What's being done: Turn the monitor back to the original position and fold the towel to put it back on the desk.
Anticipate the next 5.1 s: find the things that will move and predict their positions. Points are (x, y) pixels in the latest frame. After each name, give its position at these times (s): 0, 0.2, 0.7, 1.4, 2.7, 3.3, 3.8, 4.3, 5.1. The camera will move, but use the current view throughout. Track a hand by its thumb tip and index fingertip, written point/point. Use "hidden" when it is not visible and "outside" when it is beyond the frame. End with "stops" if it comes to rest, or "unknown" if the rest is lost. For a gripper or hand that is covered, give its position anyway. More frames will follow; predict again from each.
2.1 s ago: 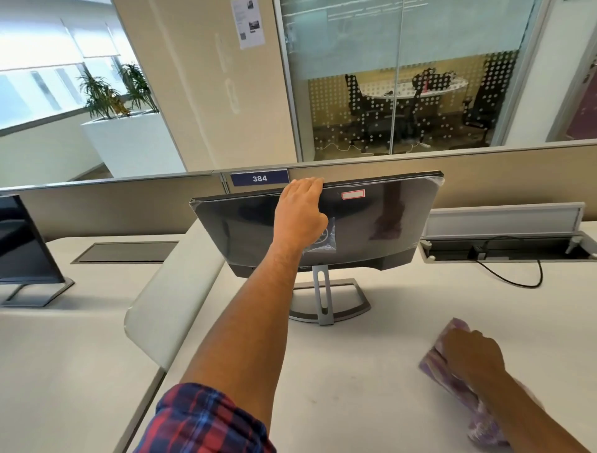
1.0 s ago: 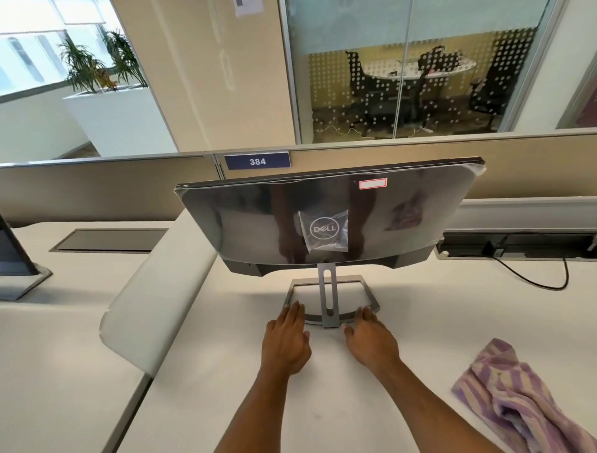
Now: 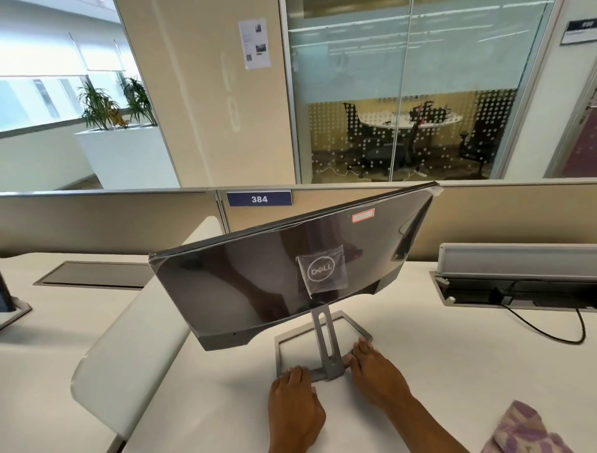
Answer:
black Dell monitor with silver stand: (308, 269) (303, 271) (292, 295) (290, 293) (305, 359) (289, 319) (296, 322) (341, 323) (369, 312)
left hand: (324, 428)/(317, 400) (328, 435)/(319, 409) (354, 446)/(339, 423) (341, 435)/(311, 395) (402, 252)/(397, 263) (306, 292)/(324, 292) (304, 298)/(332, 290) (378, 300)/(400, 296) (483, 258)/(455, 275)
right hand: (349, 351)/(357, 339) (353, 349)/(356, 336) (341, 334)/(348, 327) (344, 336)/(345, 349) outside outside outside outside outside/(421, 439)

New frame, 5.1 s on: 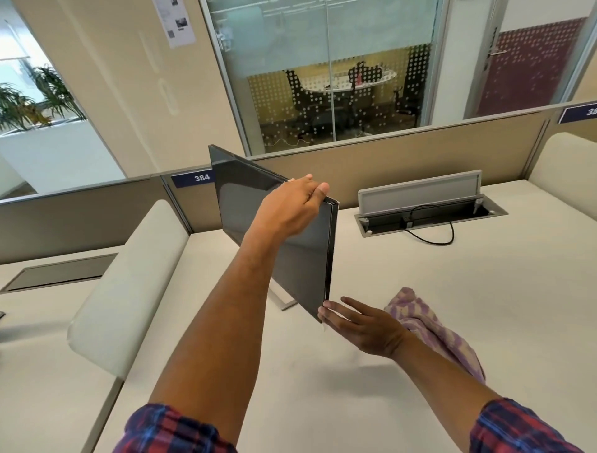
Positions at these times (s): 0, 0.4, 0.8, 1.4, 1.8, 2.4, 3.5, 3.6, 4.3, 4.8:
black Dell monitor with silver stand: (275, 238) (269, 226) (263, 225) (262, 224) (265, 224) (267, 219) (267, 208) stops
left hand: (324, 187)/(321, 202) (339, 180)/(332, 191) (335, 177)/(328, 177) (250, 297)/(247, 291) (255, 302)/(252, 286) (262, 290)/(264, 286) (283, 294)/(275, 281) (284, 293)/(276, 280) (286, 295)/(277, 281) (310, 304)/(309, 308)
right hand: (341, 325)/(322, 312) (358, 310)/(339, 298) (367, 304)/(341, 291) (302, 341)/(289, 321) (288, 315)/(286, 301) (306, 315)/(301, 301) (313, 288)/(312, 277) (313, 288)/(312, 277) (314, 286)/(310, 270) (335, 309)/(344, 306)

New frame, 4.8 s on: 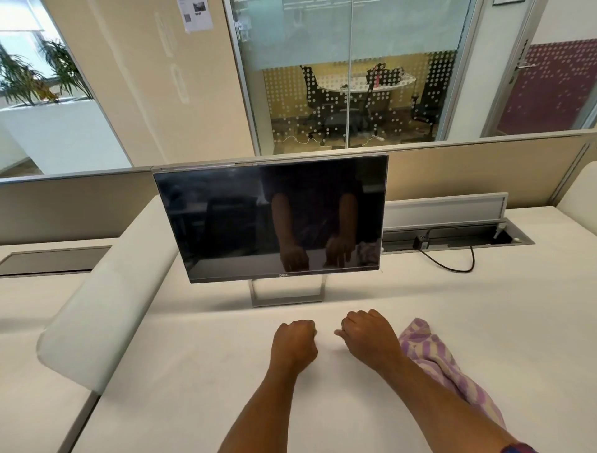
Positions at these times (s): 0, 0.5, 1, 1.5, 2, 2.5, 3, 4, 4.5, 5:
purple and cream striped towel: (446, 369) (428, 390) (436, 389) (410, 362) (382, 330) (374, 343) (339, 369) (335, 381) (342, 378) (353, 369)
left hand: (313, 330)/(311, 334) (407, 385)/(391, 353) (411, 374)/(396, 338) (369, 358)/(363, 363) (366, 325)/(338, 314) (360, 326)/(361, 328) (340, 332)/(340, 343) (317, 372)/(321, 367) (301, 371)/(307, 367) (322, 359)/(319, 361)
right hand: (339, 338)/(350, 337) (406, 340)/(425, 339) (431, 347)/(437, 353) (422, 309)/(418, 311) (400, 284)/(396, 292) (374, 296)/(368, 280) (357, 338)/(353, 342) (361, 363)/(382, 351) (383, 360)/(393, 352) (372, 327)/(384, 308)

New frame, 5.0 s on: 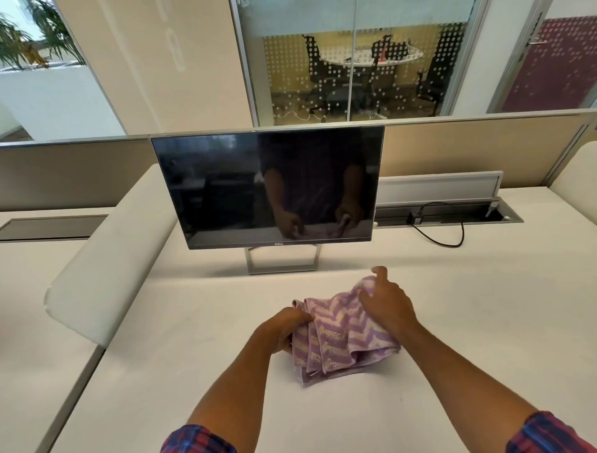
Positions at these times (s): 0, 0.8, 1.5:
purple and cream striped towel: (342, 333) (349, 326) (431, 288)
left hand: (312, 319)/(310, 322) (342, 311)/(340, 310) (430, 323)/(427, 273)
right hand: (360, 292)/(373, 275) (359, 311)/(366, 308) (447, 277)/(453, 270)

